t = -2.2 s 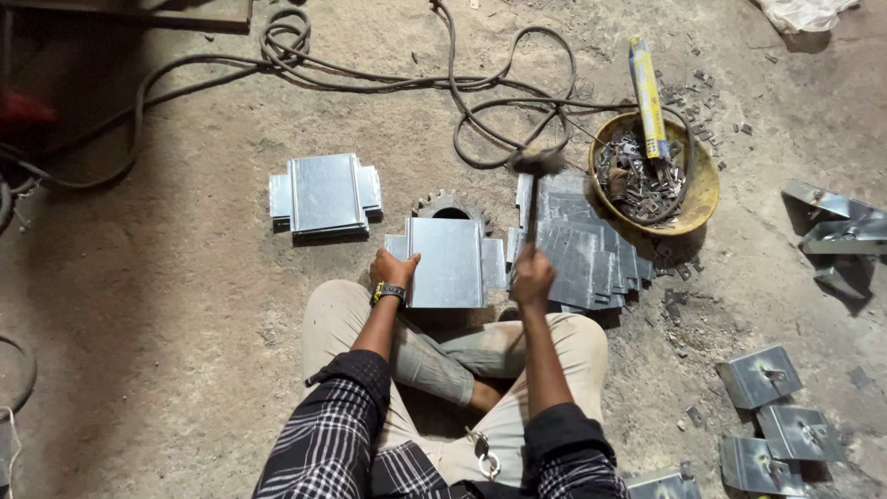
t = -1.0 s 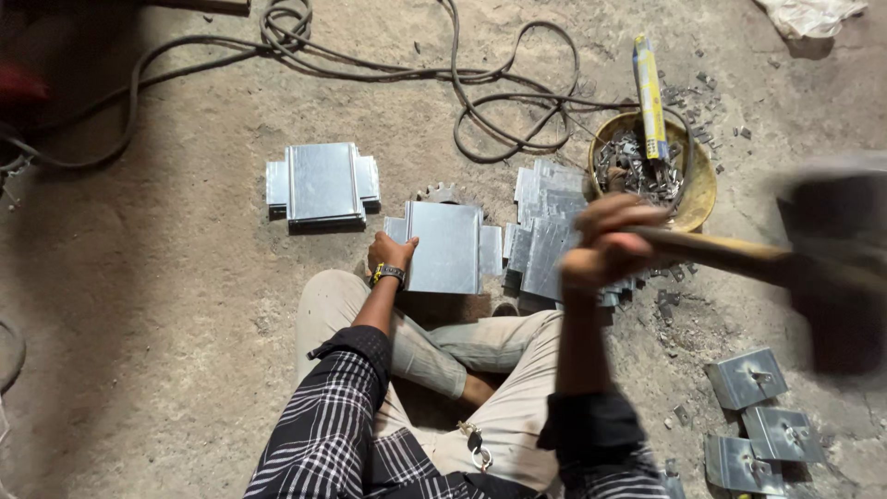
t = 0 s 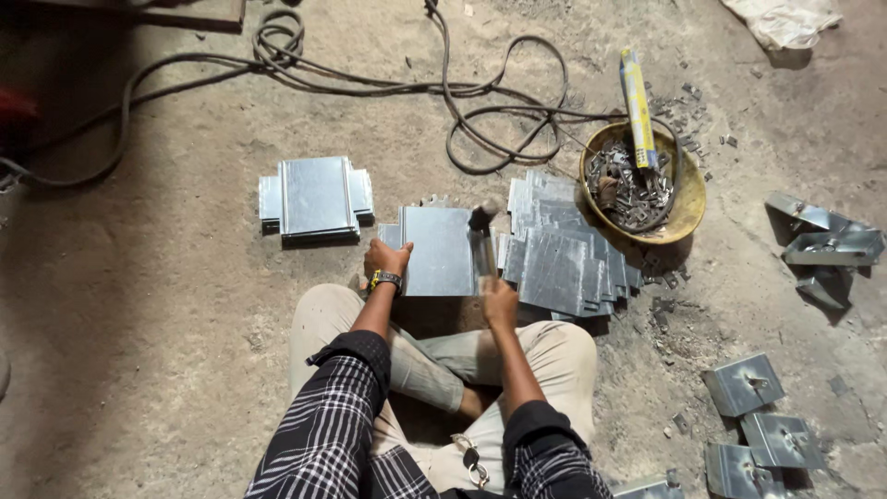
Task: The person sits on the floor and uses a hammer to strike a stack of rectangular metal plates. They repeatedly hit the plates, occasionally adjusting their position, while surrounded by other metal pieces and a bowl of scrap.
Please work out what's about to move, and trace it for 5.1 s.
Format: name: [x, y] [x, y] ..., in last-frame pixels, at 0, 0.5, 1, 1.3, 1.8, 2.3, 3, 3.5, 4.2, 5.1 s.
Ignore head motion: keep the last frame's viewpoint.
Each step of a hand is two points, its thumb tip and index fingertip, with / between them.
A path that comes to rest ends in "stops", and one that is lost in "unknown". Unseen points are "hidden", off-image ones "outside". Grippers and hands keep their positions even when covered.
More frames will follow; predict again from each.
wooden-handled hammer: [486, 245] [787, 257] [623, 173] [758, 243] [716, 153] [494, 244] [496, 246] [817, 244] [798, 216] [814, 268]
tabbed rectangular metal plate: [438, 251] [439, 245] [439, 242] [439, 239] [439, 238] [438, 235] [436, 234] [437, 228] [437, 227] [436, 216]
left hand: [412, 245]/[383, 249] [414, 242]/[384, 245] [414, 234]/[384, 238] [415, 235]/[384, 238] [412, 233]/[382, 235] [412, 233]/[382, 236] [411, 227]/[381, 233] [411, 220]/[381, 225] [411, 217]/[381, 221] [410, 210]/[382, 216]
right hand: [488, 268]/[489, 278] [619, 241]/[602, 234] [586, 232]/[572, 242] [610, 233]/[596, 221] [617, 234]/[604, 231] [497, 275]/[494, 280] [501, 267]/[502, 274] [715, 242]/[687, 237] [673, 243]/[664, 241] [688, 262]/[667, 242]

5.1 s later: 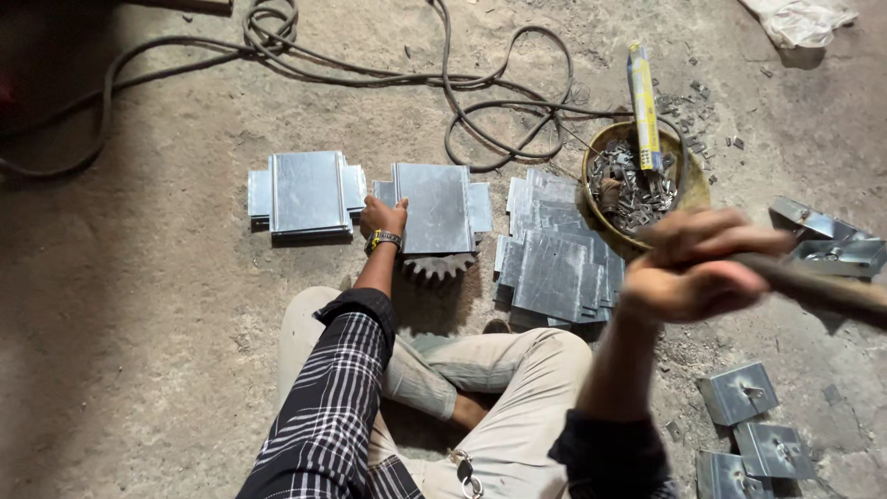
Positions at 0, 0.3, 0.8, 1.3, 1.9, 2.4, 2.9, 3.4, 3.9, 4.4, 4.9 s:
wooden-handled hammer: [832, 291] [490, 240] [796, 298] [656, 195] [495, 225] [542, 240] [680, 244] [569, 211] [496, 242] [491, 253] [495, 256]
left hand: [407, 201]/[377, 206] [409, 200]/[377, 204] [410, 201]/[378, 203] [408, 198]/[378, 203] [403, 189]/[371, 191] stops
right hand: [699, 276]/[677, 253] [493, 273]/[493, 285] [629, 272]/[611, 258] [603, 263]/[585, 269] [503, 276]/[501, 280] [520, 274]/[516, 287] [592, 269]/[578, 278] [545, 271]/[540, 276] [501, 284]/[498, 297] [499, 289]/[497, 305] [501, 294]/[498, 309]

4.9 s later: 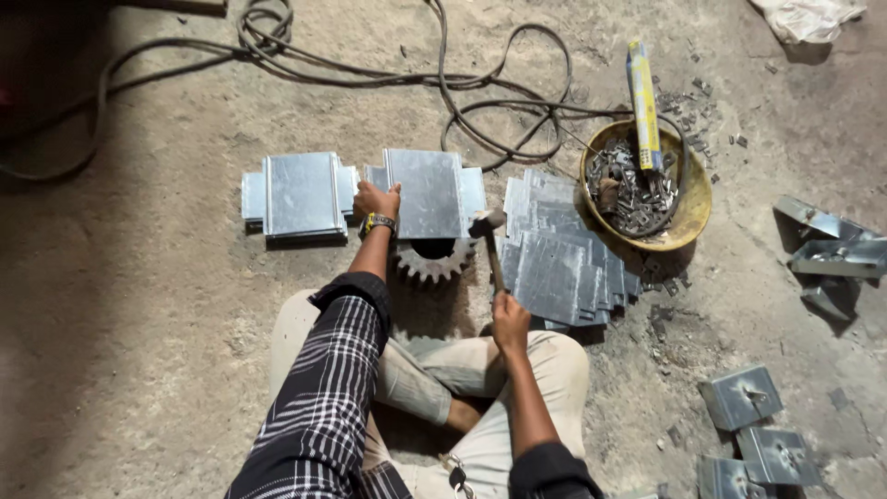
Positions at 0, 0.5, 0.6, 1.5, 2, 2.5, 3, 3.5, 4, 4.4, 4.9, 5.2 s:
wooden-handled hammer: [492, 251] [494, 243] [515, 227] [485, 242] [506, 217] [502, 231] [491, 228] [499, 230] [511, 225] [483, 237] [480, 233] [508, 217]
tabbed rectangular metal plate: [424, 194] [426, 195] [425, 191] [429, 204] [428, 206] [427, 211] [428, 212] [427, 213] [424, 222] [428, 225] stops
left hand: [400, 184]/[368, 189] [401, 187]/[368, 192] [401, 187]/[369, 189] [403, 194]/[371, 198] [404, 198]/[371, 201] [403, 202]/[371, 206] [403, 202]/[369, 206] [402, 205]/[369, 208] [399, 213]/[366, 214] [402, 215]/[369, 217] stops
right hand: [499, 289]/[496, 304] [497, 285]/[492, 299] [504, 289]/[503, 289] [497, 283]/[496, 297] [504, 269]/[502, 284] [503, 278]/[498, 286] [498, 271]/[496, 287] [497, 279]/[495, 288] [510, 271]/[507, 286] [493, 265]/[494, 278] [495, 264]/[492, 272] [504, 268]/[503, 280]

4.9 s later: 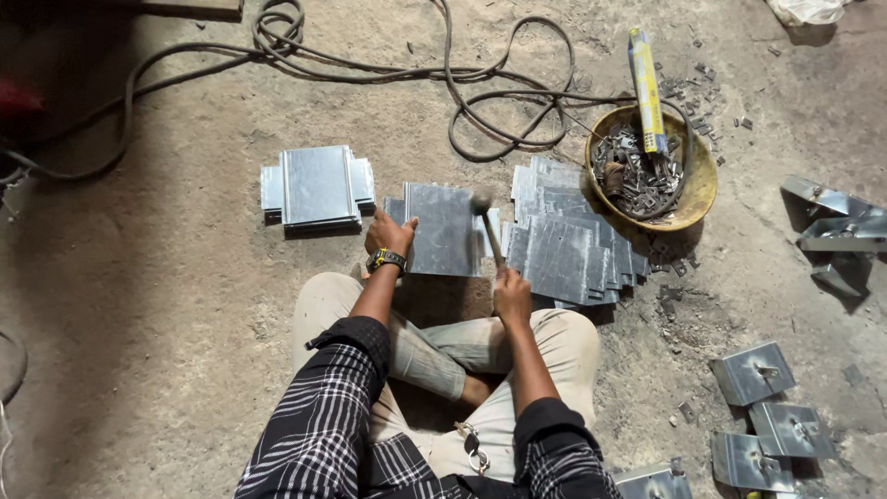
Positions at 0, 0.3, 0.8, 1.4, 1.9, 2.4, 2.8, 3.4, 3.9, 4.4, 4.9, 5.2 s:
wooden-handled hammer: [489, 233] [516, 217] [513, 226] [514, 223] [504, 234] [491, 242] [533, 213] [501, 217] [490, 240] [492, 240] [494, 234] [515, 229]
right hand: [504, 263]/[501, 271] [513, 266]/[513, 278] [516, 274]/[511, 282] [512, 263]/[508, 271] [512, 273]/[508, 277] [506, 274]/[504, 285] [526, 259]/[518, 270] [507, 253]/[504, 261] [505, 261]/[503, 277] [503, 266]/[503, 283] [506, 265]/[505, 283] [518, 274]/[515, 283]

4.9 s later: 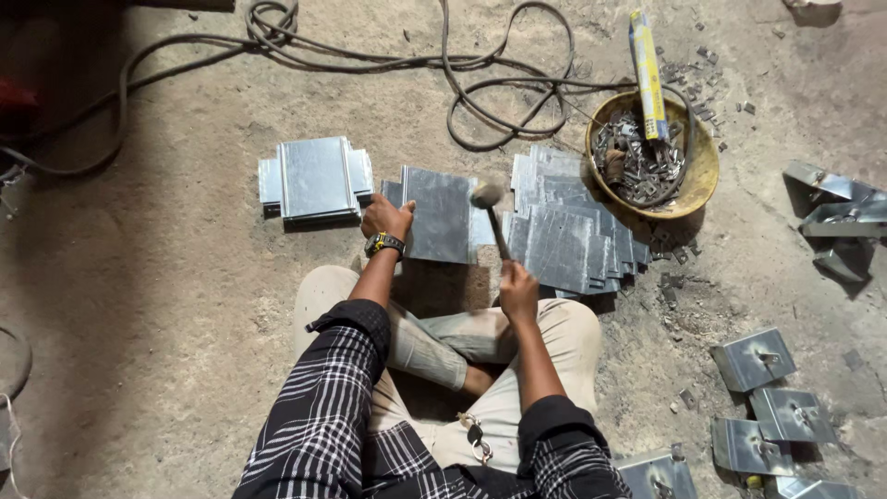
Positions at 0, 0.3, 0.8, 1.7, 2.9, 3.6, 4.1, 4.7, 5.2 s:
wooden-handled hammer: [495, 227] [515, 222] [505, 225] [507, 218] [501, 233] [494, 215] [506, 220] [492, 239] [493, 234]
tabbed rectangular metal plate: [437, 215] [437, 215] [437, 216] [436, 212] [433, 213] [422, 211] [423, 210] [422, 200] [424, 198]
left hand: [414, 207]/[382, 209] [413, 207]/[380, 210] [413, 207]/[381, 210] [412, 203]/[380, 207] [408, 203]/[375, 202] [397, 207]/[365, 206] [397, 200]/[367, 199] [398, 192]/[368, 191] [399, 189]/[369, 188]

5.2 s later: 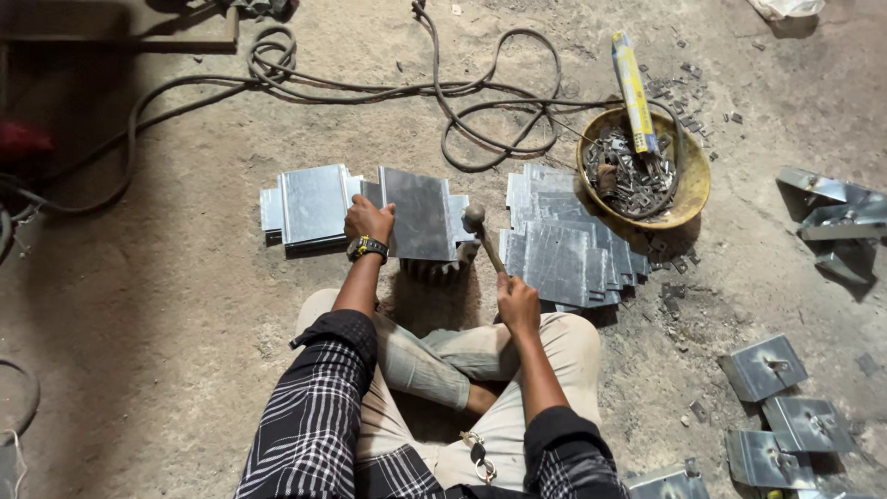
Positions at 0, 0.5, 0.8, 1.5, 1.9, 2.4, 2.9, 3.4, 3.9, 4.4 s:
wooden-handled hammer: [486, 245] [499, 241] [504, 237] [483, 250] [481, 251] [485, 249] [488, 250] [492, 250] [484, 249] [523, 239]
tabbed rectangular metal plate: [417, 213] [419, 242] [428, 257] [428, 253] [429, 252] [430, 247] [429, 250] [431, 251] [431, 268] [420, 243]
left hand: [392, 206]/[363, 207] [392, 239]/[363, 240] [399, 252]/[370, 252] [401, 248]/[370, 247] [403, 246]/[372, 244] [403, 242]/[372, 242] [400, 241]/[370, 240] [403, 245]/[371, 244] [403, 263]/[371, 260] [448, 317]/[453, 334]
right hand: [499, 273]/[505, 287] [510, 276]/[508, 290] [503, 280]/[503, 294] [499, 278]/[499, 289] [495, 279]/[498, 291] [498, 279]/[499, 292] [502, 280]/[503, 294] [504, 280]/[505, 291] [499, 276]/[497, 287] [527, 276]/[519, 292]

